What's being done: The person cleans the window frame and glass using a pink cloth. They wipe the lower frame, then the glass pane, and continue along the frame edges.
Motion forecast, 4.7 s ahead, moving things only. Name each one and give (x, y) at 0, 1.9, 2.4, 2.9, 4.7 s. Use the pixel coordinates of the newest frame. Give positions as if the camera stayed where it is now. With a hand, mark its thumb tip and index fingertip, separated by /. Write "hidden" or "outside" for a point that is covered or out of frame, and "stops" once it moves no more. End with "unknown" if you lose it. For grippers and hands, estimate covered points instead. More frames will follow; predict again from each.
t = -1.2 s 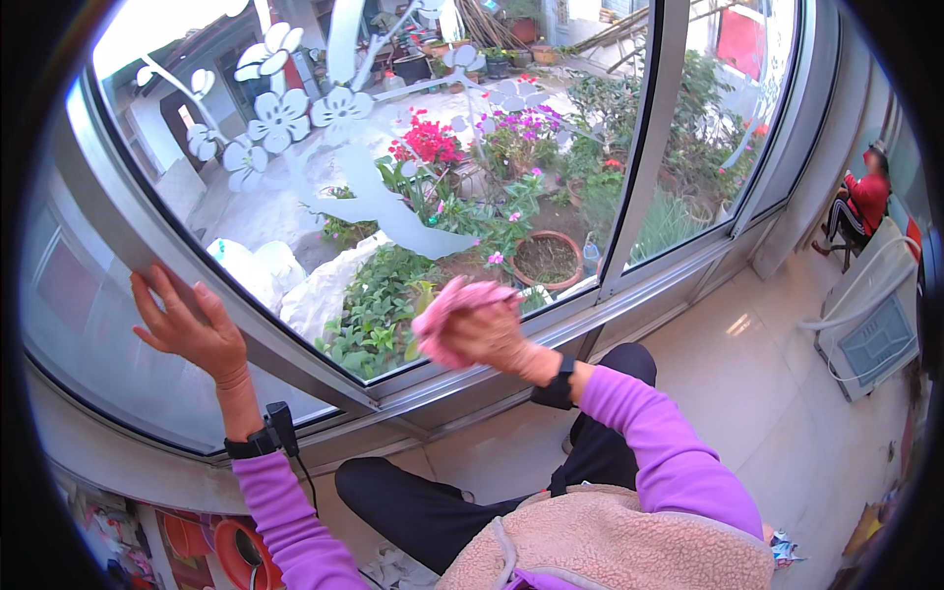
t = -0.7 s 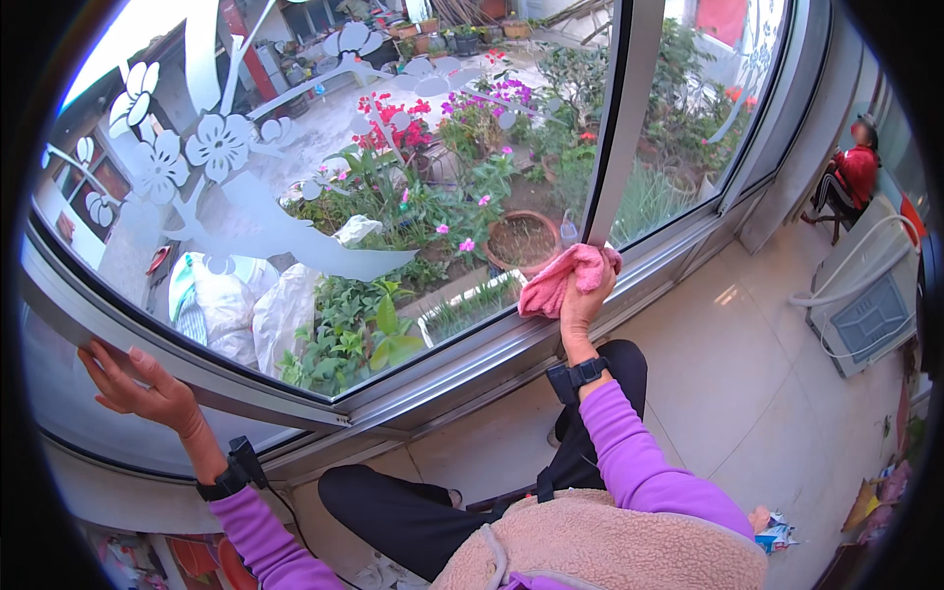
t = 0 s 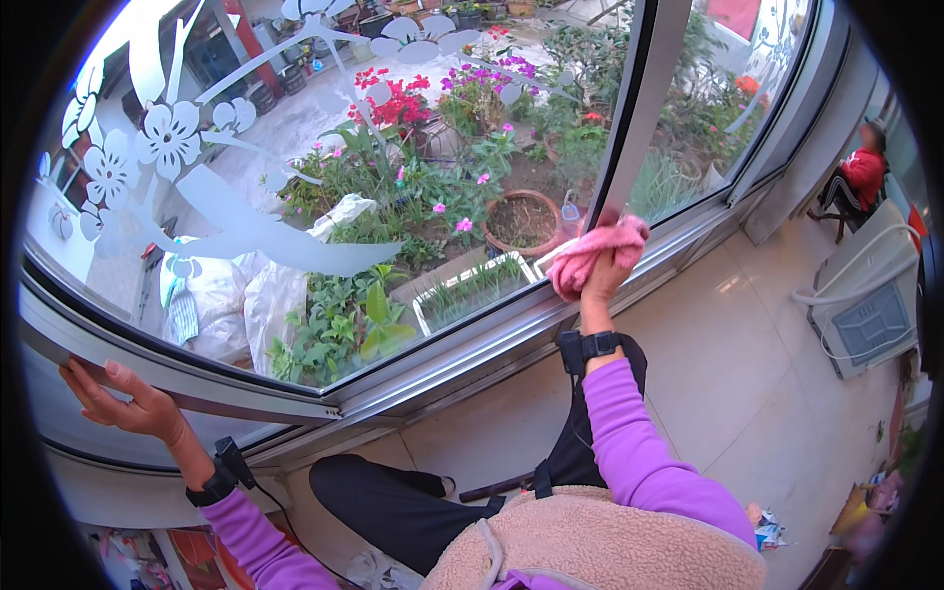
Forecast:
pink cloth: (596, 254) (711, 204) (704, 207) (637, 241) (661, 172)
right hand: (607, 230)/(623, 226) (727, 191)/(720, 195) (721, 196)/(716, 199) (645, 226)/(652, 227) (668, 162)/(678, 157)

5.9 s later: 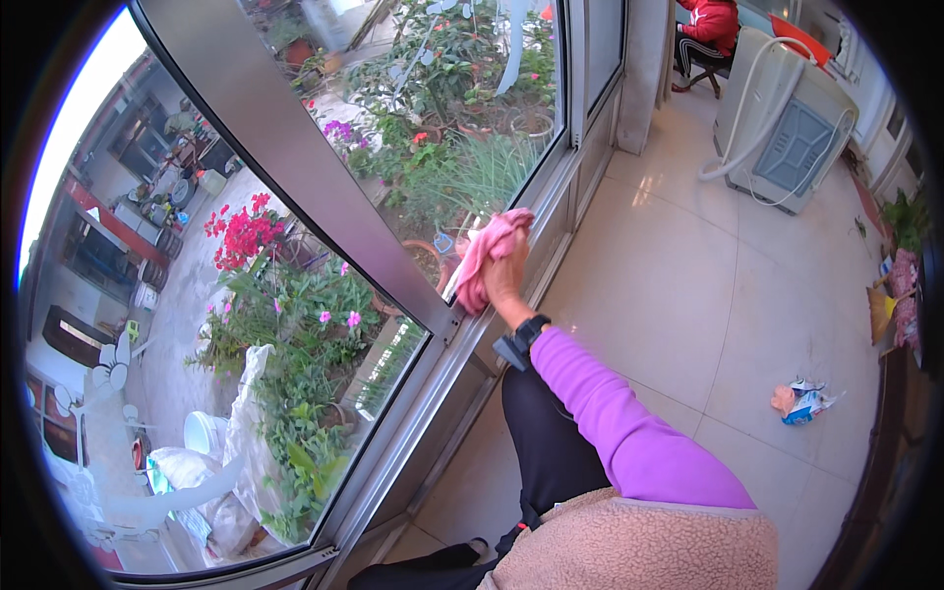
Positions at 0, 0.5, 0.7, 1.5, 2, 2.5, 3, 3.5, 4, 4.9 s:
pink cloth: (488, 254) (430, 324) (401, 280) (401, 260) (447, 320) (426, 378) (437, 471) (412, 485) (476, 384) (470, 384)
right hand: (484, 238)/(503, 224) (424, 304)/(436, 275) (397, 270)/(401, 231) (385, 230)/(396, 177) (437, 292)/(443, 269) (416, 362)/(427, 334) (423, 439)/(413, 444) (402, 452)/(391, 459) (486, 351)/(465, 358) (469, 365)/(469, 358)

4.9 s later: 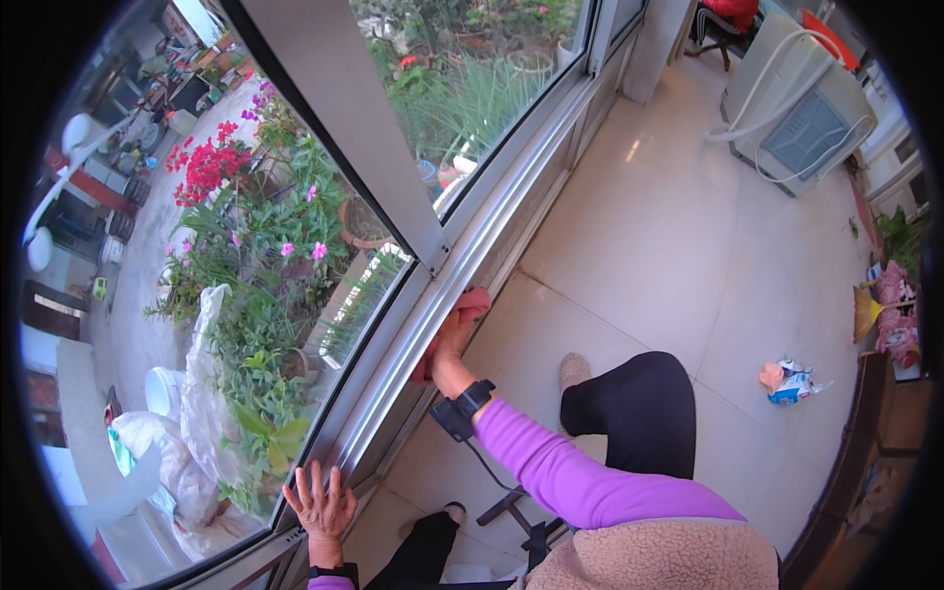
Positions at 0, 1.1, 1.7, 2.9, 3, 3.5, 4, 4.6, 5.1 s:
pink cloth: (451, 327) (464, 308) (448, 334) (496, 302) (496, 307) (470, 346) (480, 344) (491, 333) (428, 422)
left hand: (341, 489)/(332, 467) (334, 492)/(324, 470) (331, 491)/(320, 470) (333, 502)/(315, 482) stops
right hand: (451, 306)/(451, 297) (461, 299)/(470, 284) (457, 318)/(455, 323) (493, 285)/(495, 280) (486, 303)/(488, 296) (467, 345)/(472, 338) (486, 329)/(485, 316) (484, 325)/(486, 315) (427, 424)/(424, 416)

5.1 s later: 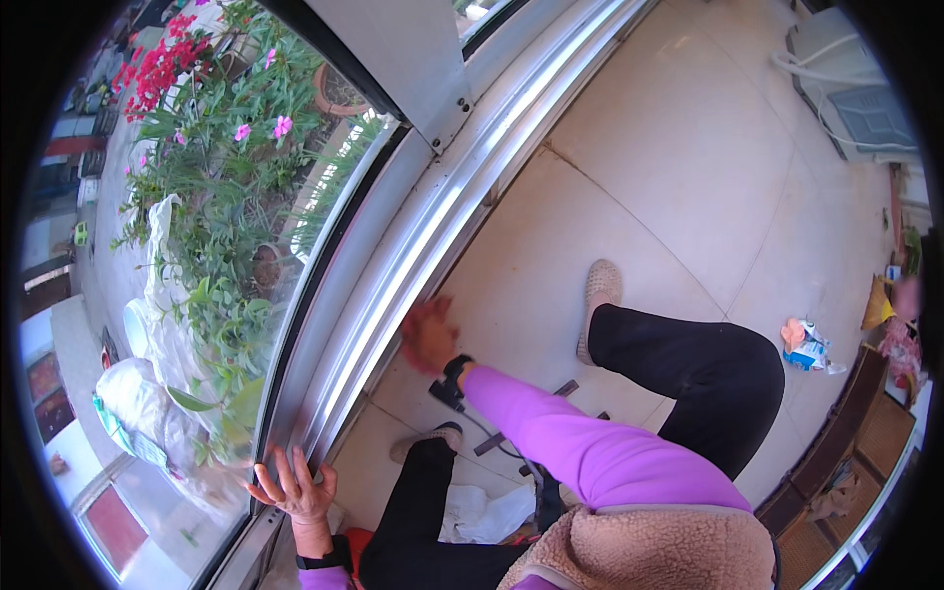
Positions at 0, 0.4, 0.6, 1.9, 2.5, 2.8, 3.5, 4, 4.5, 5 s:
pink cloth: (422, 327) (460, 236) (455, 244) (471, 248) (418, 336) (436, 303) (432, 326) (373, 398) (378, 370) (352, 440)
left hand: (314, 462)/(291, 445) (312, 457)/(291, 439) (312, 457)/(291, 439) (320, 456)/(300, 436) (322, 452)/(305, 432) (324, 453)/(306, 431) (325, 453)/(302, 434) (319, 449)/(300, 428) stops
right hand: (420, 331)/(416, 320) (470, 216)/(466, 208) (463, 213)/(468, 202) (456, 226)/(466, 217) (437, 284)/(422, 260) (422, 275)/(438, 251) (415, 302)/(434, 295) (369, 364)/(363, 357) (360, 361)/(375, 326) (333, 412)/(334, 391)

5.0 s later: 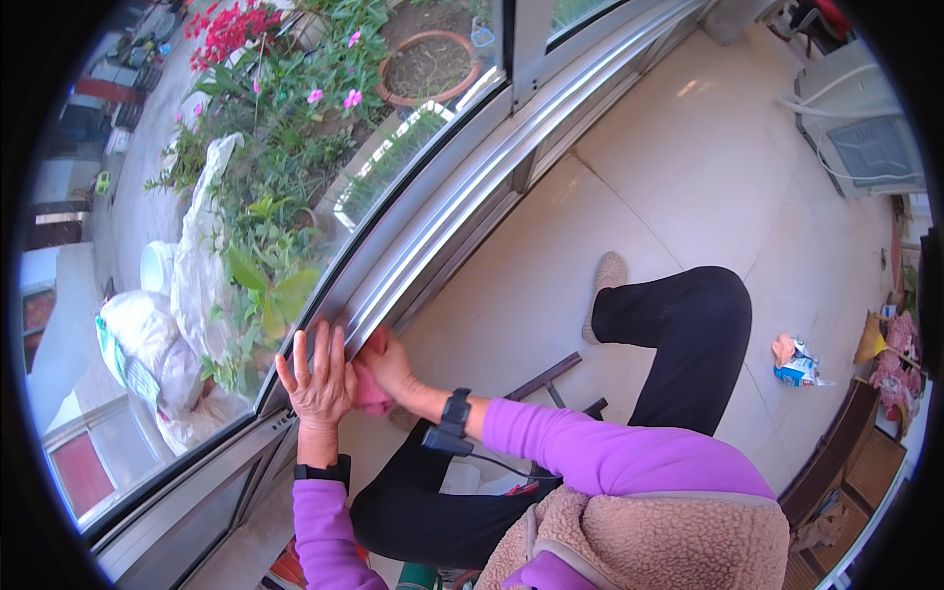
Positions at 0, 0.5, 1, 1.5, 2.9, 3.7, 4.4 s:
pink cloth: (370, 373) (476, 213) (559, 115) (559, 117) (625, 68) (558, 148) (583, 122)
left hand: (341, 361)/(335, 327) (333, 359)/(327, 326) (501, 201)/(517, 145) (585, 115)/(603, 83) (511, 143)/(533, 111) (494, 140)/(535, 116) (510, 137)/(542, 120)
right hand: (359, 341)/(363, 324) (493, 183)/(500, 172) (572, 97)/(572, 90) (549, 106)/(562, 90) (633, 61)/(638, 60) (564, 142)/(574, 136) (586, 117)/(600, 113)

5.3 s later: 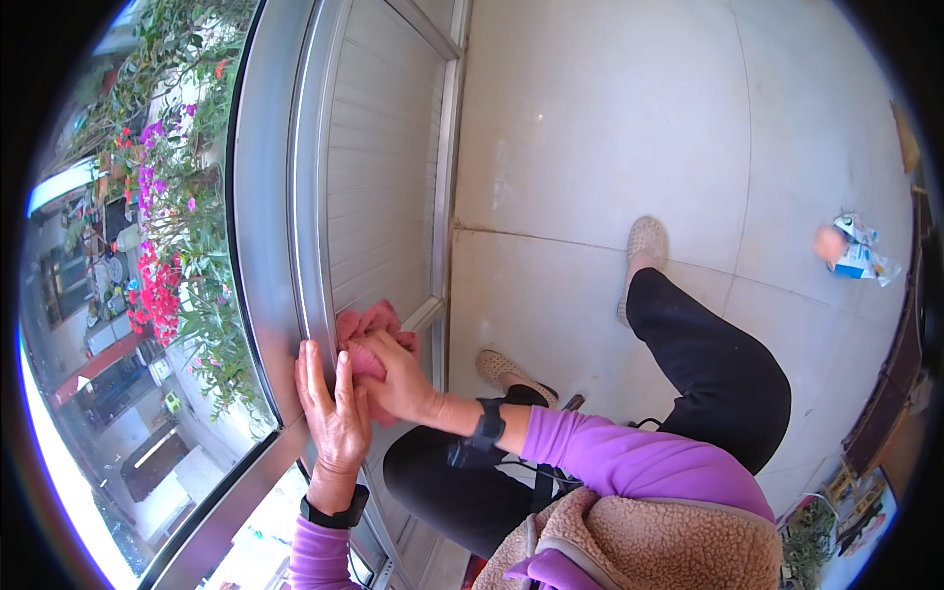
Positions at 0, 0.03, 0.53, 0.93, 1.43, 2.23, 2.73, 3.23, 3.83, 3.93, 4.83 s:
pink cloth: (372, 350) (374, 345) (404, 253) (386, 303) (421, 190) (425, 170) (435, 262) (442, 471) (434, 461) (445, 446) (426, 445)
left hand: (347, 386)/(342, 349) (348, 387)/(342, 350) (355, 388)/(351, 351) (368, 369)/(360, 331) (369, 365)/(362, 326) (362, 370)/(359, 337) (366, 360)/(355, 327) (371, 510)/(381, 420) (333, 495)/(343, 466) (344, 483)/(351, 447) (364, 496)/(345, 444)
right hand: (365, 370)/(356, 347) (366, 359)/(360, 334) (399, 236)/(397, 224) (359, 273)/(349, 247) (415, 159)/(399, 147) (419, 148)/(412, 142) (466, 200)/(410, 184) (445, 467)/(363, 433) (451, 416)/(428, 388) (445, 402)/(424, 373) (467, 359)/(451, 318)

